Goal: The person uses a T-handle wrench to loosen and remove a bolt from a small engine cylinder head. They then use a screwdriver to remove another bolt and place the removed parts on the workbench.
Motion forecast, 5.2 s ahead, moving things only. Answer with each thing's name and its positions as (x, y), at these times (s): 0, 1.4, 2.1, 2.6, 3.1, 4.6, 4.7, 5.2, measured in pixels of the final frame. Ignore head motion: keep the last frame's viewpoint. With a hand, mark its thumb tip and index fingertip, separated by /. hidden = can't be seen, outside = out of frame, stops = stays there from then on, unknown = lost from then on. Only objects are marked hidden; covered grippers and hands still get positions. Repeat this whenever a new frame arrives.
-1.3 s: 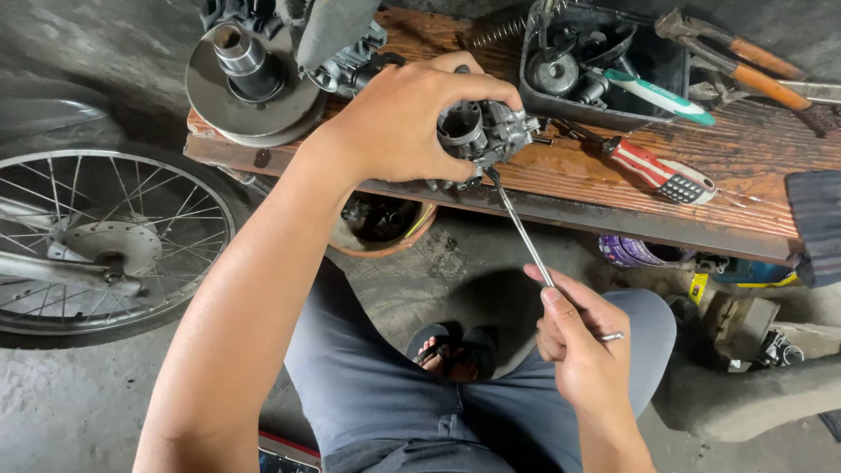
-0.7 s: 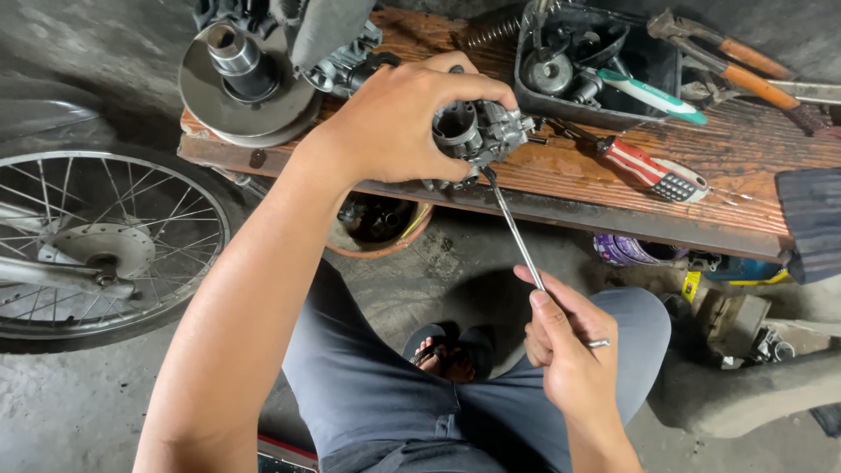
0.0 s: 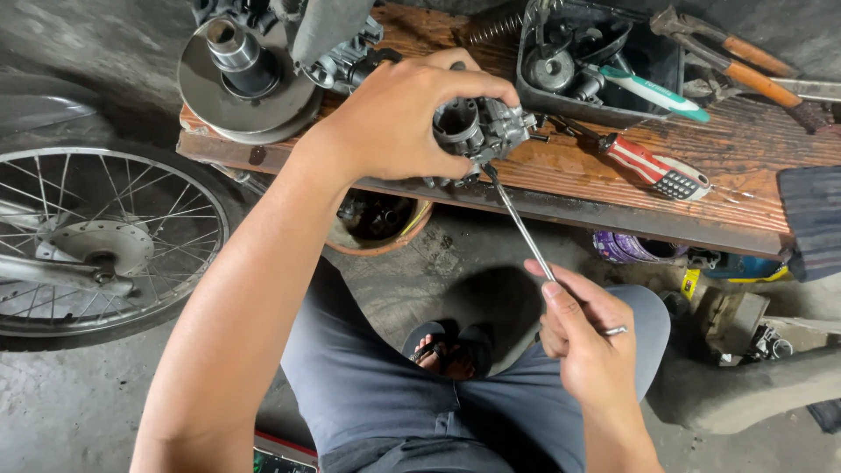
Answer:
steel T-handle wrench: (532, 246) (541, 246) (545, 244) (532, 250) (525, 248) (496, 238) (496, 235) (569, 231)
left hand: (460, 164)/(515, 109) (465, 170)/(518, 111) (463, 168)/(517, 108) (462, 166)/(518, 106) (465, 165)/(517, 103) (481, 159)/(511, 85) (477, 157)/(510, 86) (495, 156)/(478, 70)
right hand: (552, 288)/(533, 262) (556, 286)/(548, 261) (567, 289)/(562, 260) (541, 289)/(531, 264) (533, 289)/(523, 261) (482, 294)/(495, 248) (484, 290)/(503, 244) (570, 276)/(575, 249)

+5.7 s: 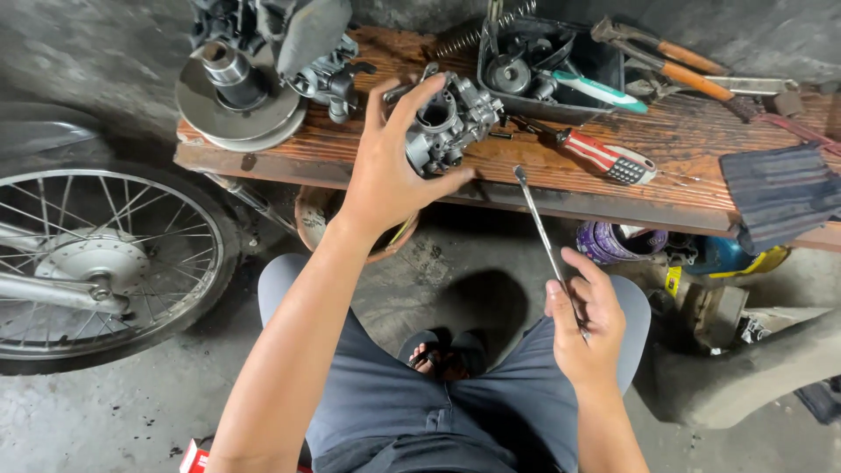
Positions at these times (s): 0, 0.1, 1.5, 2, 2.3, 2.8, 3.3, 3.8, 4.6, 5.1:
silver metal carburetor: (447, 124) (440, 121) (430, 95) (433, 96) (438, 96) (440, 105) stops
steel T-handle wrench: (548, 247) (546, 248) (628, 117) (577, 168) (548, 192) (531, 184) (528, 187) (531, 191) (551, 152) (554, 178)
left hand: (470, 176)/(441, 83) (462, 171)/(431, 83) (444, 137)/(408, 62) (438, 138)/(428, 71) (448, 135)/(442, 60) (460, 146)/(446, 84) stops
right hand: (553, 285)/(568, 255) (552, 291)/(552, 278) (664, 134)/(643, 121) (611, 195)/(591, 172) (583, 223)/(572, 195) (562, 214)/(551, 191) (560, 209)/(548, 189) (563, 215)/(547, 189) (642, 133)/(550, 136) (587, 219)/(577, 184)

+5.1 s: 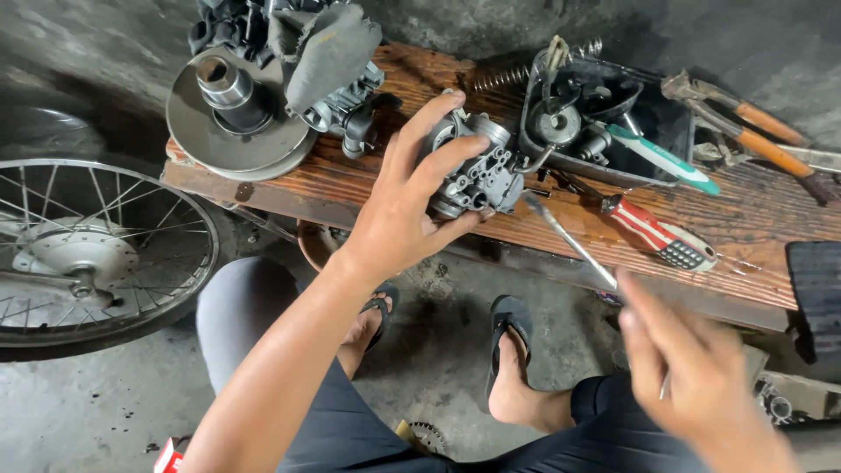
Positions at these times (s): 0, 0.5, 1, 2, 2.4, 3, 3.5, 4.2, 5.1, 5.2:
silver metal carburetor: (473, 166) (468, 167) (469, 167) (471, 168) (472, 160) (472, 154) (467, 152) stops
steel T-handle wrench: (595, 265) (532, 304) (522, 299) (531, 306) (529, 285) (580, 255) (669, 242) (657, 223) (613, 204) (613, 205)
left hand: (486, 207)/(482, 147) (489, 193)/(481, 154) (482, 196)/(477, 165) (478, 193)/(474, 178) (478, 190)/(472, 158) (479, 184)/(472, 133) (480, 181)/(469, 132) stops
right hand: (629, 321)/(624, 282) (538, 363)/(543, 305) (529, 363)/(535, 298) (503, 383)/(522, 277) (523, 373)/(537, 268) (605, 296)/(606, 266) (698, 332)/(723, 268) (635, 217)/(617, 209) (629, 206)/(595, 200) (631, 208)/(596, 199)

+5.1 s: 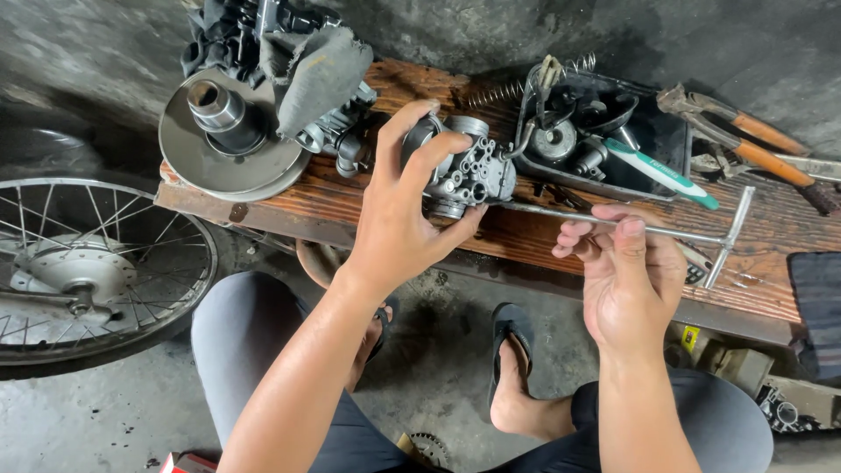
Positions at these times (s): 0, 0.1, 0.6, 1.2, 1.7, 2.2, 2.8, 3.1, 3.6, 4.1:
steel T-handle wrench: (612, 222) (613, 223) (621, 205) (620, 202) (620, 203) (632, 210) (634, 210) (635, 209) (639, 213) (639, 221)
left hand: (480, 200)/(464, 149) (481, 199)/(465, 148) (481, 199)/(465, 148) (483, 196)/(465, 144) (483, 198)/(465, 144) (493, 202)/(466, 144) (504, 207)/(469, 145) (505, 198)/(478, 170) (505, 199)/(501, 195) (504, 198)/(495, 196)
right hand: (629, 224)/(594, 217) (630, 226)/(595, 216) (624, 202)/(599, 194) (632, 207)/(638, 196) (627, 204)/(633, 199) (628, 209)/(634, 204) (627, 210)/(631, 204) (629, 209)/(631, 202) (629, 213)/(636, 203) (738, 193)/(654, 212)

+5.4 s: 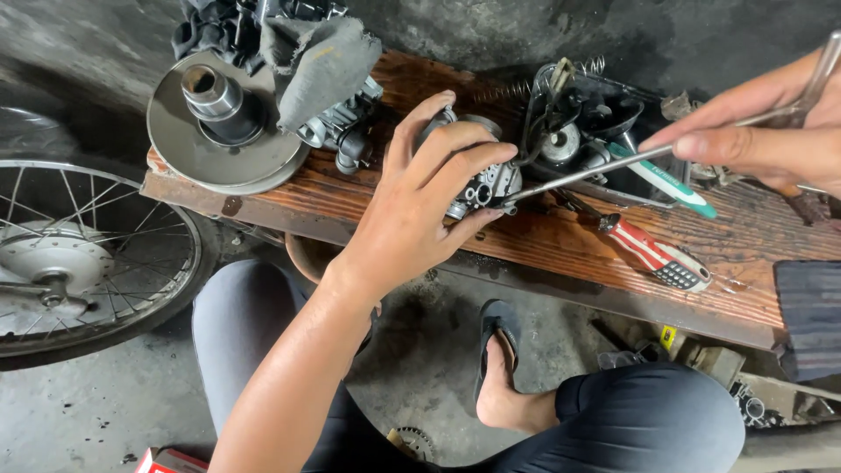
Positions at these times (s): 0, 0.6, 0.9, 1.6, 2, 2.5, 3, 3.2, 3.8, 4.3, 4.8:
steel T-handle wrench: (644, 155) (598, 271) (576, 299) (573, 305) (573, 306) (569, 295) (602, 251) (600, 263) (551, 316) (543, 300) (589, 256)
left hand: (505, 209)/(506, 152) (504, 199)/(496, 158) (489, 202)/(483, 179) (486, 200)/(482, 184) (476, 197)/(483, 185) (485, 199)/(481, 181) (493, 197)/(484, 182) (497, 197)/(485, 181) (480, 191)/(483, 187) (479, 196)/(484, 186) (493, 197)/(484, 185)
right hand: (678, 148)/(641, 153) (630, 307)/(635, 283) (598, 328)/(601, 306) (598, 334)/(600, 311) (596, 339)/(598, 315) (596, 351)/(586, 306) (682, 270)/(631, 253) (634, 291)/(619, 258) (566, 375)/(561, 318) (564, 366)/(565, 311) (670, 271)/(618, 256)

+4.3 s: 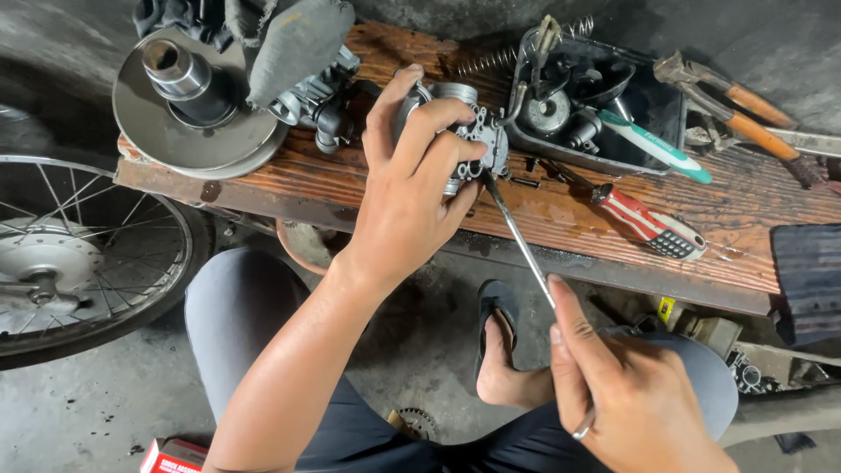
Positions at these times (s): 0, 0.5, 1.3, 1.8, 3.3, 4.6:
silver metal carburetor: (452, 138) (453, 137) (442, 153) (432, 166) stops
steel T-handle wrench: (537, 273) (585, 228) (665, 213) (561, 209) outside (457, 59)
left hand: (469, 168)/(472, 156) (483, 169)/(472, 155) (478, 186)/(438, 176) (470, 208)/(425, 206) (449, 204)/(438, 204) (427, 216)/(442, 212)
right hand: (560, 339)/(560, 283) (667, 239)/(614, 225) (684, 238)/(692, 214) (564, 221)/(559, 209) outside/(456, 13) (484, 55)/(492, 60)

